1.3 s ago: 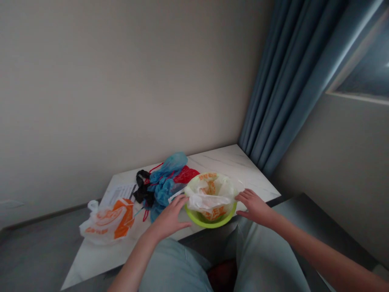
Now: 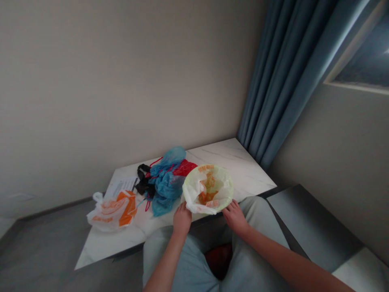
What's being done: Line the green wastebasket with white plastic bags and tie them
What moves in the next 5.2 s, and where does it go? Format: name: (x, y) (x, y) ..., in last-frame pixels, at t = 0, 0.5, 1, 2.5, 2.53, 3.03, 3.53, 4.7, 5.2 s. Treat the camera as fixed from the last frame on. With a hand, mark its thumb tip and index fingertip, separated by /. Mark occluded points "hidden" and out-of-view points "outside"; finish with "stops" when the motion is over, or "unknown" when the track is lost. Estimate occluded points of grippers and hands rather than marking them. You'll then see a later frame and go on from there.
left hand: (187, 212)/(192, 209) (184, 210)/(187, 205) (171, 212)/(176, 208) (181, 207)/(183, 206) (182, 207)/(184, 206) (194, 206)/(194, 204) (195, 205)/(193, 206) (187, 201)/(187, 200) (201, 207)/(199, 208)
right hand: (224, 211)/(220, 211) (229, 208)/(226, 208) (240, 203)/(239, 197) (233, 198)/(233, 202) (233, 198)/(233, 202) (227, 199)/(231, 207) (231, 191)/(228, 198) (231, 174)/(229, 170) unknown

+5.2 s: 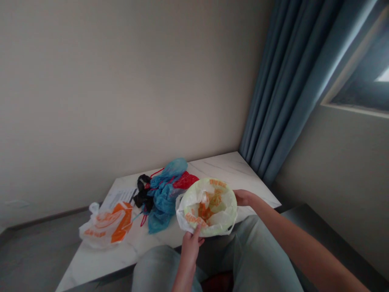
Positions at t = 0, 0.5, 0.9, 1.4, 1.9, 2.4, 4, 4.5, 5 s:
left hand: (201, 225)/(199, 225) (200, 223)/(201, 228) (195, 221)/(199, 227) (190, 211)/(184, 212) (201, 222)/(202, 232) (196, 223)/(192, 217) (180, 216)/(180, 221) (187, 221)/(187, 222) (193, 225)/(192, 232)

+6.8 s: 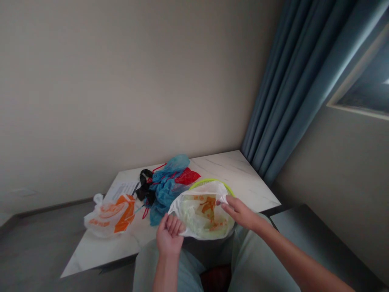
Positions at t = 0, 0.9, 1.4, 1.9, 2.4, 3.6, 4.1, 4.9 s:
white plastic bag with orange print: (204, 213) (210, 212) (214, 214) (215, 214) (215, 212) (217, 213) (213, 207) (212, 204)
left hand: (170, 213)/(169, 228) (201, 203)/(207, 208) (216, 202)/(219, 202) (214, 204)/(213, 193) (212, 206)/(213, 203) (212, 202)/(215, 205) (189, 196)/(188, 194) (224, 215)/(223, 200)
right hand: (223, 205)/(219, 205) (220, 191)/(220, 192) (216, 199)/(212, 197) (215, 203)/(213, 209) (216, 196)/(218, 202) (219, 209)/(217, 210) (241, 206)/(240, 210) (230, 209)/(229, 209)

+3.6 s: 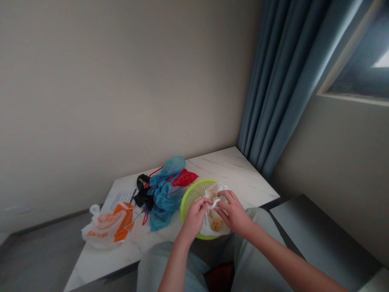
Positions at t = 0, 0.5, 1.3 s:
white plastic bag with orange print: (215, 213) (211, 207) (209, 205)
left hand: (209, 203)/(213, 205) (186, 199)/(185, 197) (222, 215)/(220, 200)
right hand: (216, 210)/(215, 210) (239, 203)/(238, 208) (227, 209)/(226, 208)

